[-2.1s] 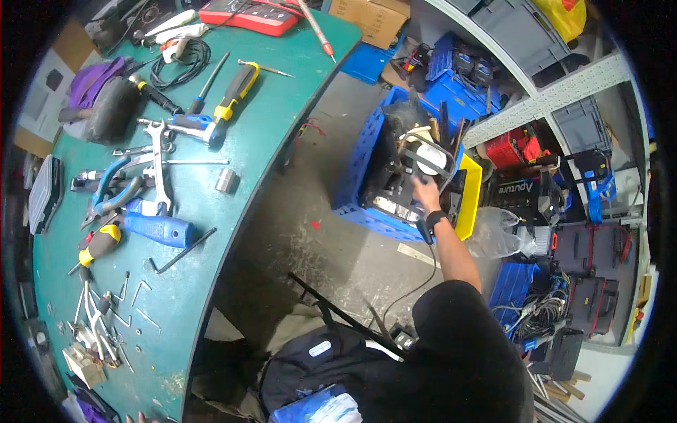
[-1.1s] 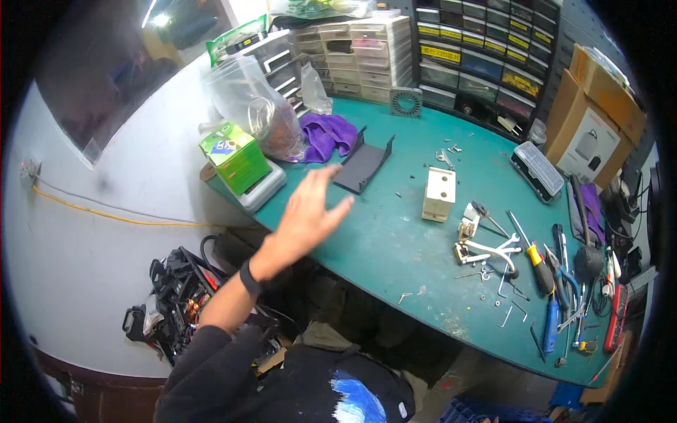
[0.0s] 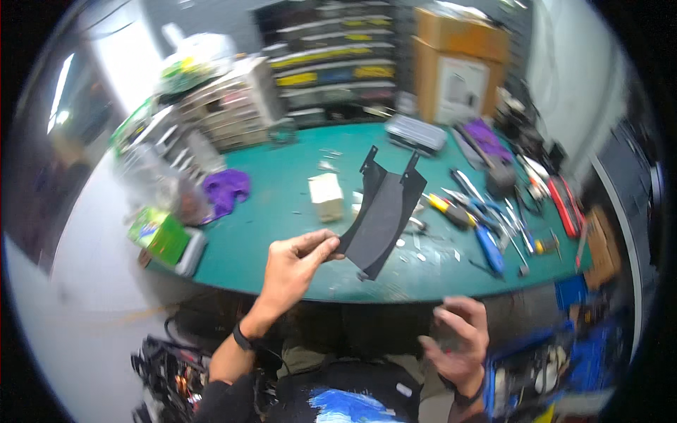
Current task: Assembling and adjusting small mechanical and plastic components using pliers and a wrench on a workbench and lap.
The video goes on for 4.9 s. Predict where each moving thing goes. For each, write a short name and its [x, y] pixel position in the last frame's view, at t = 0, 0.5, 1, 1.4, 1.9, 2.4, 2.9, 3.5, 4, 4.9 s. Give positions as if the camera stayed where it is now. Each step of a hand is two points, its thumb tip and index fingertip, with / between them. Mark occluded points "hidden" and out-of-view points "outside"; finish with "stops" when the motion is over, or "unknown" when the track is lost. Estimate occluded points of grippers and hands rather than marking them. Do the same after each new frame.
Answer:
black plastic bracket panel: [381, 217] [525, 345] [538, 411] [527, 410] [517, 417] [518, 413] [514, 412] hidden hidden hidden
left hand: [334, 243]/[336, 238] [470, 352]/[496, 324] [386, 288]/[400, 281] [373, 284]/[388, 278] [374, 285]/[391, 283] [372, 286]/[392, 285] [369, 290]/[390, 288] [400, 310]/[422, 303] [364, 310]/[384, 297] [315, 198]/[319, 195]
right hand: [426, 335]/[439, 313] [521, 369]/[526, 369] outside outside/[531, 421] outside [536, 419]/[534, 417] [535, 397]/[526, 402] [512, 405]/[508, 411] [533, 311]/[538, 308] [397, 279]/[406, 252]

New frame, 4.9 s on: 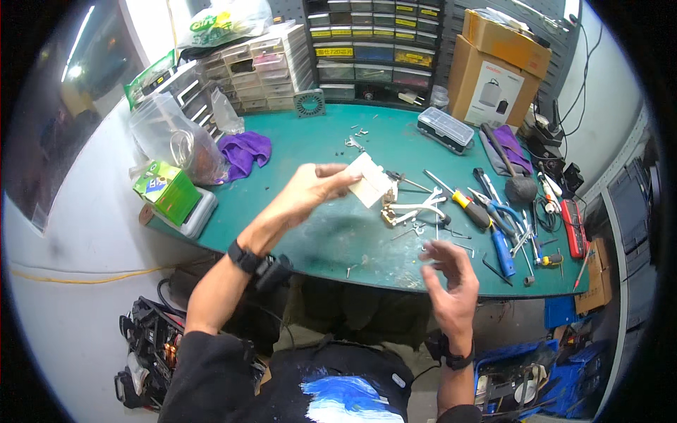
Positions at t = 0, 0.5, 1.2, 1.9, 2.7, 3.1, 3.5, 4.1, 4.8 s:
cream plastic housing: [367, 180] [396, 200] [447, 210] [498, 363] [494, 408] [493, 408] [509, 418] hidden hidden
left hand: [357, 175]/[356, 174] [364, 183]/[395, 205] [354, 235]/[360, 218] [306, 231]/[313, 218] [336, 233]/[336, 223] [337, 232]/[338, 227] [313, 241]/[327, 236] [333, 255]/[348, 249] [335, 253]/[344, 243]
right hand: [424, 271]/[437, 246] [400, 224]/[421, 191] [478, 217]/[449, 212] [513, 366]/[503, 353] [492, 414]/[492, 408] [489, 415]/[487, 411] [498, 416]/[498, 410] [550, 303]/[555, 298] [420, 215]/[422, 208]

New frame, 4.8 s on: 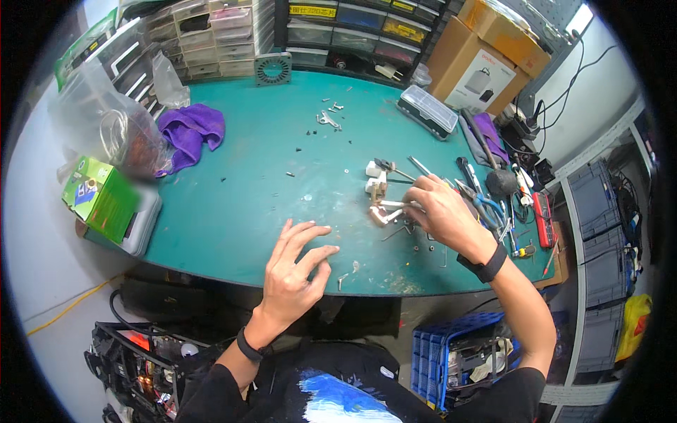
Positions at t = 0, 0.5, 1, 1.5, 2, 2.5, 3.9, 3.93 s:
white cable with metal terminal: [398, 204] [392, 210] [368, 264] [376, 278] [366, 266] [346, 252] [288, 220] [258, 201]
small black cable sleeve: hidden hidden hidden hidden [381, 306] [380, 280] hidden hidden
left hand: [321, 261]/[332, 250] [333, 234]/[335, 205] [343, 263]/[348, 243] [350, 270]/[351, 245] [338, 249]/[336, 225] [303, 234]/[302, 214] [232, 224]/[238, 220] [218, 222]/[224, 218]
right hand: [411, 211]/[413, 203] [413, 223]/[405, 221] [372, 278]/[369, 268] [376, 273]/[369, 268] [379, 270]/[362, 267] [384, 294]/[380, 271] [433, 294]/[434, 286] [444, 291]/[446, 283]

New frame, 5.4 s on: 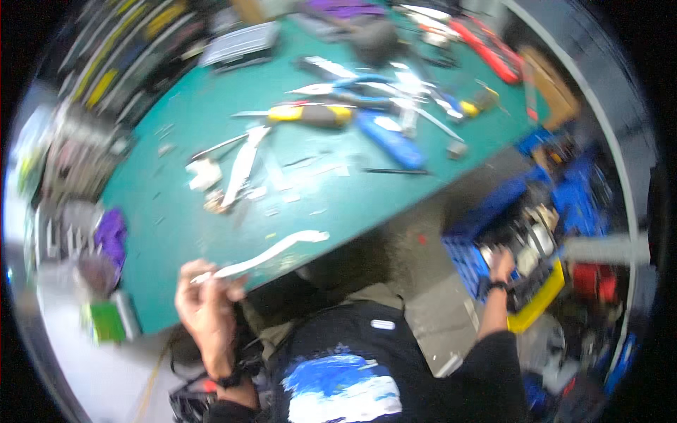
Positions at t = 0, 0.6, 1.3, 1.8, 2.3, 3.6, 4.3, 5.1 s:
white cable with metal terminal: [264, 255] [266, 262] [236, 261] [235, 262] [230, 278] [234, 310] [231, 300] [243, 297]
large silver wrench: [408, 100] [408, 100] [408, 100] [408, 100] [408, 100] [408, 100] [435, 110] hidden
left hand: [216, 267]/[214, 261] [245, 286]/[231, 263] [206, 281]/[231, 267] [208, 281]/[225, 260] [205, 285]/[213, 266] [204, 288]/[213, 284] [188, 264]/[201, 269] [194, 259]/[209, 272]
right hand: [509, 255]/[507, 254] [328, 268]/[310, 238] [255, 269]/[246, 260] [253, 274]/[244, 266] [255, 290]/[236, 277] [351, 188]/[360, 178] [424, 106]/[435, 97] [417, 88]/[421, 82]

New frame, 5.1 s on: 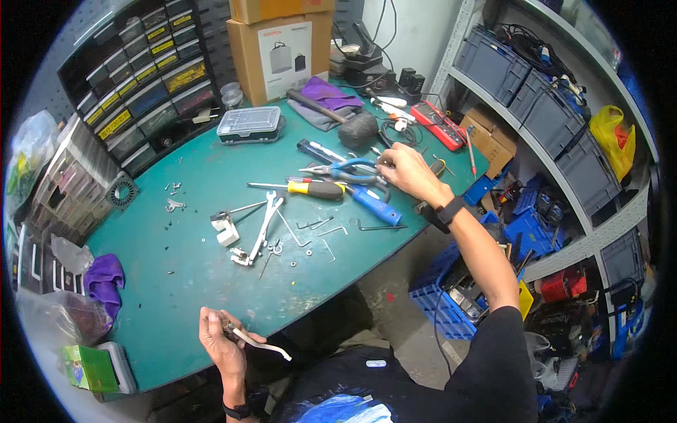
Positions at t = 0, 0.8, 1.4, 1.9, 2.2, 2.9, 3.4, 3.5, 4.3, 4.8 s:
small silver wrench: [380, 154] [346, 245] [259, 316] [250, 324] [282, 295] [256, 321] [245, 322] [244, 324] [255, 329] [271, 295]
left hand: [209, 310]/[222, 323] [215, 308]/[233, 313] [209, 305]/[228, 313] [208, 302]/[229, 315] [206, 301]/[227, 313] [208, 301]/[228, 311] [203, 303]/[225, 313] [203, 306]/[225, 315] [212, 322]/[230, 325] [200, 310]/[220, 320]
right hand: [384, 167]/[386, 163] [360, 257]/[353, 257] [270, 319]/[272, 317] [265, 325]/[265, 341] [280, 299]/[273, 299] [264, 324]/[259, 321] [255, 326]/[263, 342] [254, 327]/[263, 344] [260, 322]/[282, 346] [291, 296]/[295, 316]

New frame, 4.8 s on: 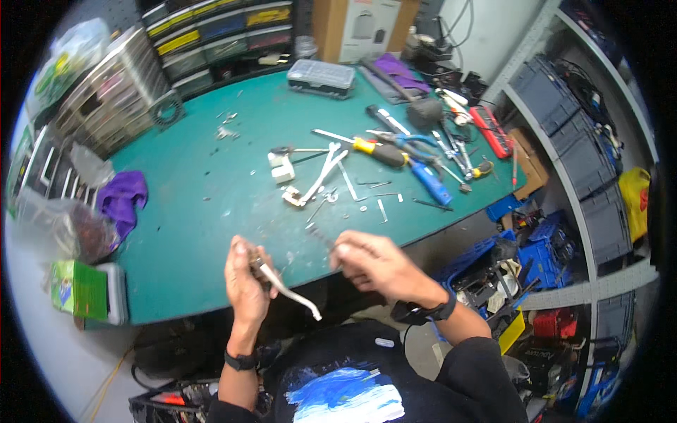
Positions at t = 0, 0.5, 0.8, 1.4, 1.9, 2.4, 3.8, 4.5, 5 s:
large silver wrench: [462, 154] [462, 154] [462, 154] [465, 159] [436, 181] [370, 227] [487, 155] [479, 148] [479, 148]
small silver wrench: [323, 239] [481, 158] hidden hidden hidden [375, 218] [487, 154] [482, 151] [478, 148]
left hand: [236, 242]/[254, 257] [242, 242]/[255, 261] [239, 242]/[252, 259] [239, 243]/[251, 261] [243, 244]/[254, 259] [250, 239]/[266, 253] [234, 240]/[247, 258] stops
right hand: [345, 244]/[341, 267] [481, 161]/[482, 163] [476, 157]/[477, 150] [461, 159]/[469, 158] [480, 151]/[488, 152] [382, 220]/[386, 196] [493, 158]/[490, 152] [481, 161]/[481, 156] [465, 179]/[474, 177]

